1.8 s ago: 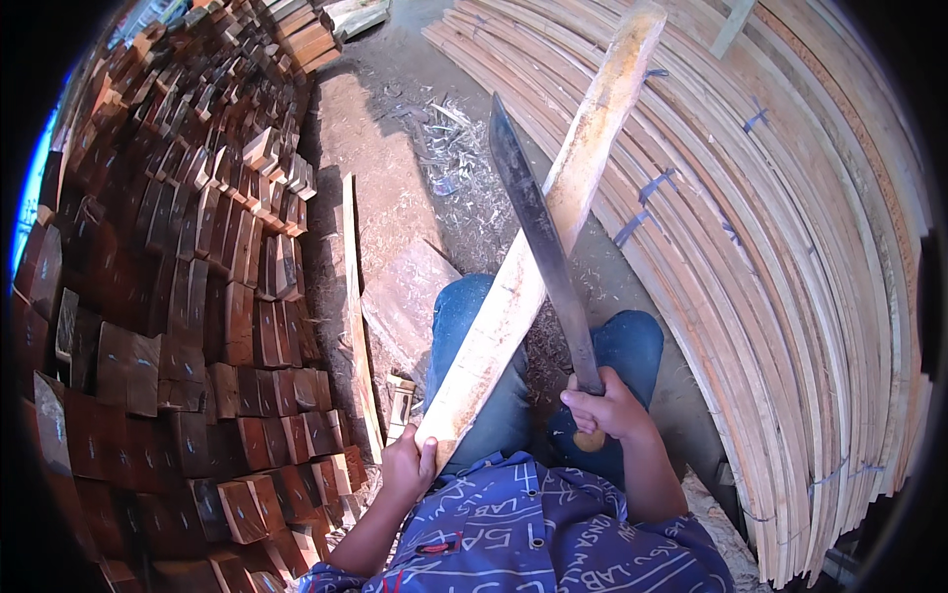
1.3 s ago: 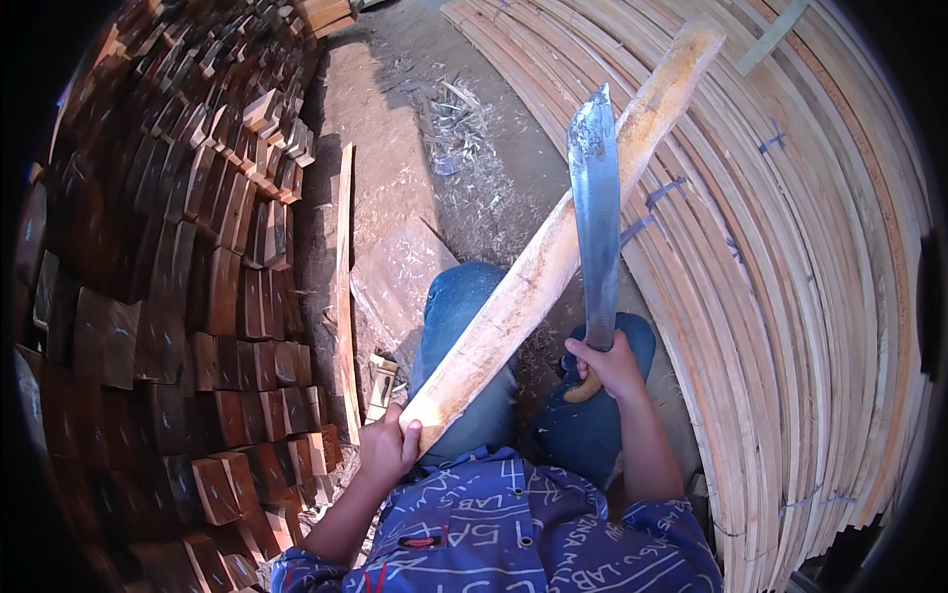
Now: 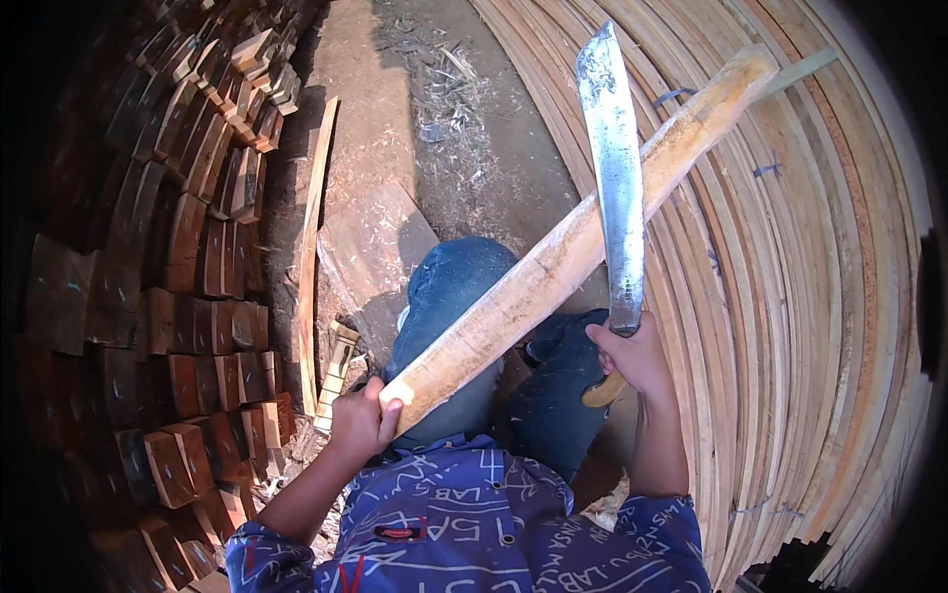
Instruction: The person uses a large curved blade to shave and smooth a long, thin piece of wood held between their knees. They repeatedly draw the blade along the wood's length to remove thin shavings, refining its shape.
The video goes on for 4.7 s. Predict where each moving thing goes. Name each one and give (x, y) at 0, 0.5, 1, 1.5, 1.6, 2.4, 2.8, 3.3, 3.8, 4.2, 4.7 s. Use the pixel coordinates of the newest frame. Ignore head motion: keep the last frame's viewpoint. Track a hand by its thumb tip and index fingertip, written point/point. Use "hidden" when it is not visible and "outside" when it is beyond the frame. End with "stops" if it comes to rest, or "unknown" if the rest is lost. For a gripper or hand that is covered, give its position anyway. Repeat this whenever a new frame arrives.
large curved machete: (622, 215) (599, 219) (576, 226) (641, 223) (613, 231) (616, 223) (640, 228) (553, 256) (529, 265) (601, 221) (602, 230)
right hand: (586, 332)/(597, 346) (577, 336)/(592, 352) (580, 343)/(597, 359) (601, 331)/(615, 350) (584, 349)/(601, 367) (589, 339)/(605, 355) (591, 339)/(605, 355) (573, 368)/(588, 378) (552, 374)/(560, 370) (561, 338)/(571, 356) (568, 354)/(578, 366)

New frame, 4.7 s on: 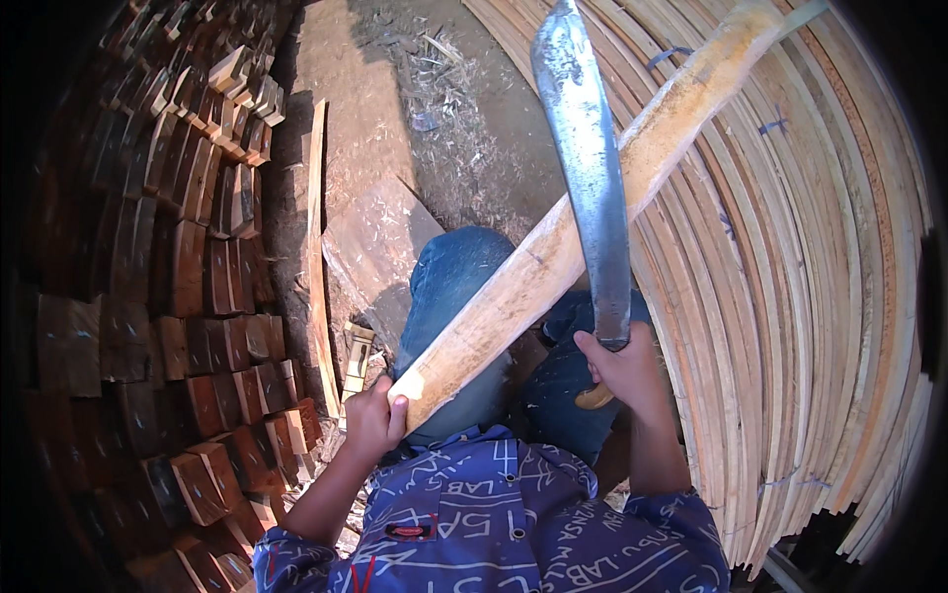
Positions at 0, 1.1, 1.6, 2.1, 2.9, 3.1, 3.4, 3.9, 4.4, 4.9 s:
large curved machete: (598, 203) (660, 193) (569, 214) (548, 230) (554, 211) (569, 217) (512, 265) (572, 206) (430, 292) (445, 353)
long pale wooden slat: (587, 212) (596, 208) (603, 201) (598, 207) (600, 202) (604, 212) (594, 213) (594, 225) (573, 224) (567, 217)
left hand: (402, 397)/(391, 386) (401, 397)/(388, 384) (399, 393)/(387, 382) (397, 394)/(384, 384) (402, 392)/(388, 391) (401, 392)/(387, 393) (401, 392)/(386, 393) (428, 427)/(387, 379) (434, 432)/(392, 403) (414, 411)/(389, 409)
right hand: (576, 337)/(587, 348) (605, 318)/(617, 329) (582, 337)/(596, 350) (577, 349)/(594, 356) (577, 335)/(588, 344) (582, 343)/(590, 347) (568, 367)/(578, 365) (576, 329)/(589, 340) (534, 370)/(545, 358) (547, 365)/(558, 356)

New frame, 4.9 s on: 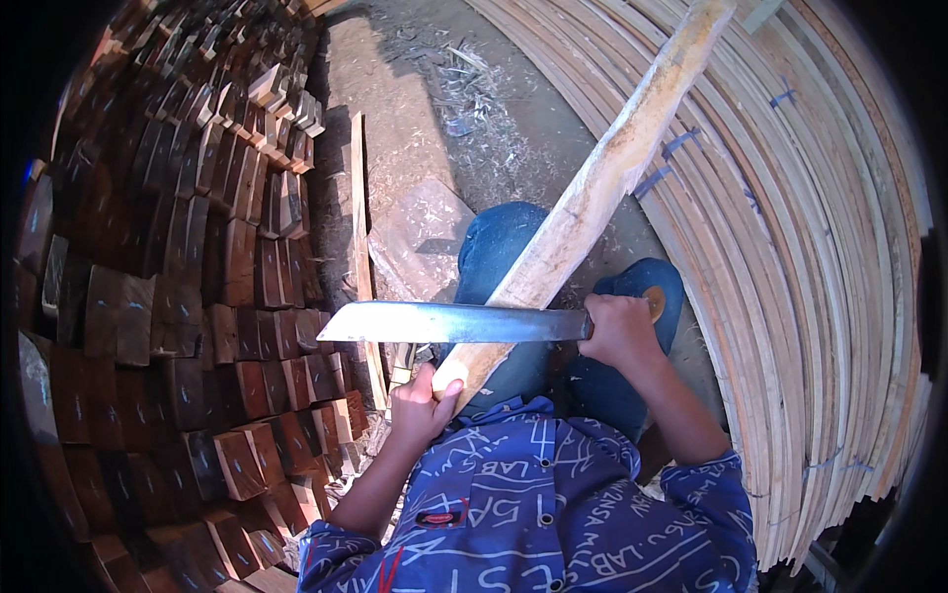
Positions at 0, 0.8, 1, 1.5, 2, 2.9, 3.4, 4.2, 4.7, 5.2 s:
large curved machete: (489, 325) (615, 181) (473, 298) (562, 281) (503, 257) (569, 290) (544, 279) (730, 164) (521, 245) (568, 232)
long pale wooden slat: (595, 193) (608, 187) (600, 193) (602, 201) (589, 194) (603, 196) (601, 186) (598, 191) (594, 185) (591, 214)
left hand: (459, 382)/(435, 382) (466, 380)/(441, 376) (461, 383)/(436, 380) (463, 384)/(437, 385) (458, 384)/(434, 382) (459, 380)/(436, 383) (463, 380)/(439, 379) (459, 380)/(435, 378) (453, 385)/(431, 374) (464, 409)/(459, 395)
right hand: (586, 333)/(596, 323) (660, 288)/(681, 300) (568, 326)/(585, 321) (657, 311)/(665, 306) (595, 314)/(605, 305) (660, 311)/(670, 307) (629, 324)/(640, 318) (731, 273)/(743, 293) (580, 327)/(590, 328) (573, 355)/(585, 357)

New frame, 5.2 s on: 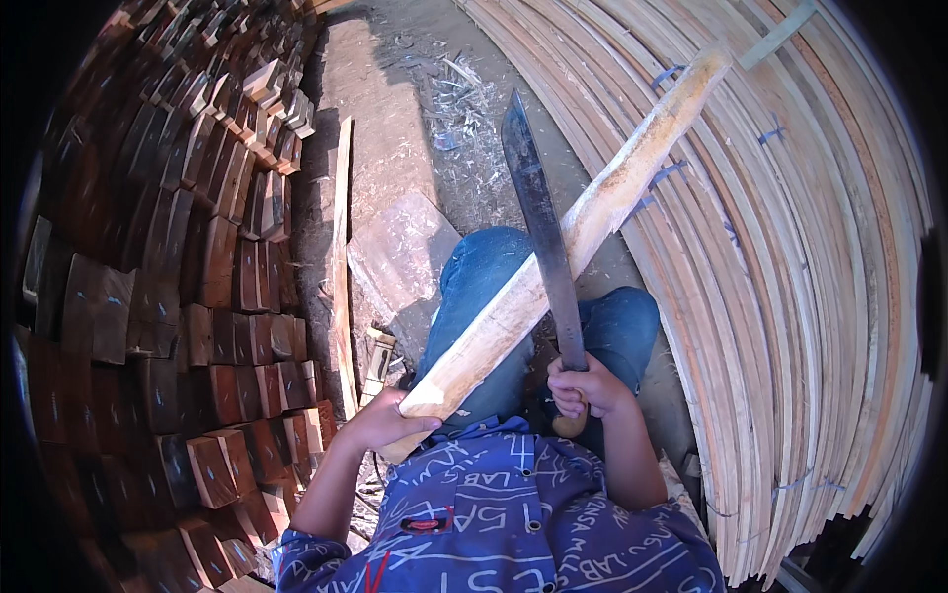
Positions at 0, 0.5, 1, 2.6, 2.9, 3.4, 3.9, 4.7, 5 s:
large curved machete: (551, 259) (586, 264) (502, 258) (525, 258) (460, 333) (581, 222) (624, 218) (653, 204) (631, 205)
long pale wooden slat: (573, 242) (578, 237) (578, 232) (586, 237) (584, 231) (591, 237) (593, 228) (590, 228) (582, 228)
right hand: (549, 379)/(560, 381) (586, 373)/(604, 374) (552, 339)/(563, 322) (576, 359)/(587, 339) (551, 390)/(558, 373) (584, 333)/(598, 320) (604, 324)/(618, 306) (633, 307)/(640, 288) (633, 314)/(639, 294)

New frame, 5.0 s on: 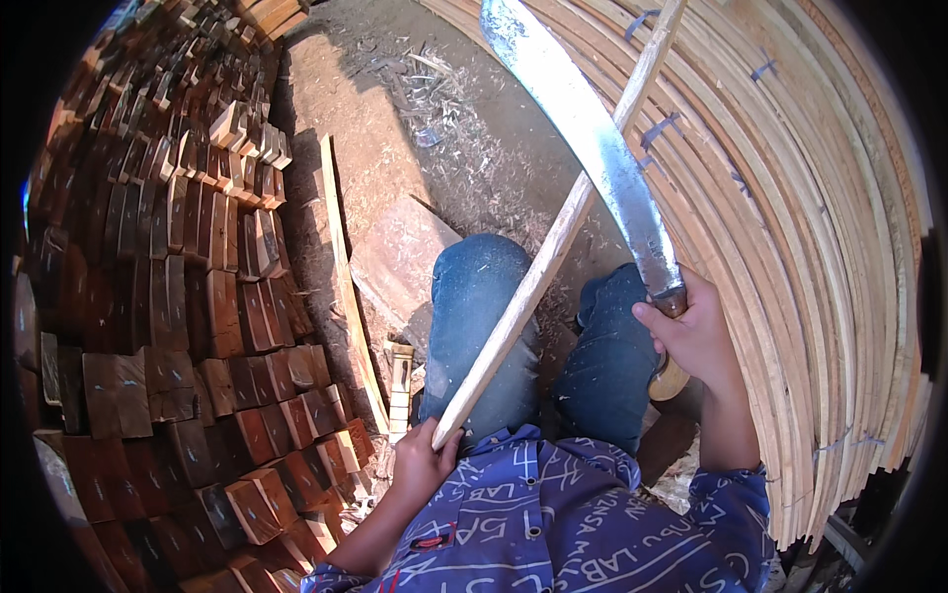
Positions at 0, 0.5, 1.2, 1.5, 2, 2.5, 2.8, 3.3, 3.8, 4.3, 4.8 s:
large curved machete: (619, 181) (551, 213) (631, 168) (673, 156) (634, 145) (616, 157) (645, 152) (642, 151) (697, 133) (639, 170) (640, 179)
long pale wooden slat: (575, 209) (570, 219) (581, 201) (581, 203) (580, 206) (587, 206) (592, 205) (598, 203) (597, 207) stops
right hand: (637, 305)/(644, 280) (624, 325)/(633, 296) (639, 287)/(645, 263) (652, 273)/(659, 257) (642, 266)/(648, 243) (656, 279)/(658, 253) (668, 272)/(671, 253) (676, 274)/(678, 246) (696, 253)/(698, 222) (683, 300)/(685, 264) (675, 313)/(679, 295)

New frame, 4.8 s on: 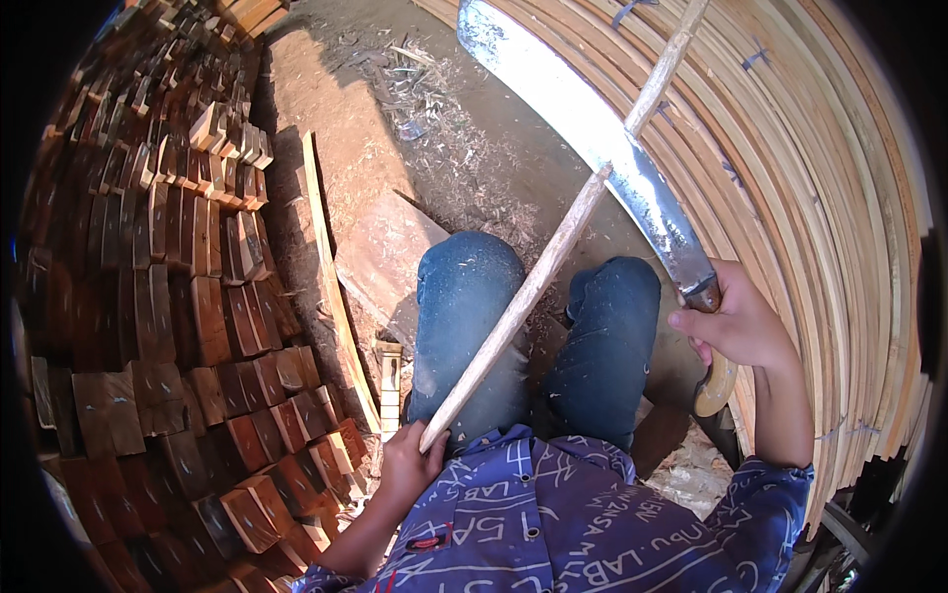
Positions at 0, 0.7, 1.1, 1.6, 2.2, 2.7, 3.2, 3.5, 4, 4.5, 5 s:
large curved machete: (633, 176) (626, 186) (631, 186) (742, 123) (639, 176) (738, 137) (546, 239) (646, 154) (635, 171) stops
long pale wooden slat: (582, 206) (586, 200) (592, 192) (608, 188) (609, 199) (608, 190) (602, 200) (608, 194) (609, 203) (605, 205) (601, 205)
right hand: (670, 316)/(674, 297) (617, 331)/(633, 313) (592, 320)/(606, 312) (711, 238)/(729, 252) (649, 324)/(663, 319) (689, 233)/(701, 256) (613, 371)/(627, 361) (666, 299)/(681, 302) (668, 306)/(685, 305) (667, 314)/(681, 305) (658, 320)/(665, 294)

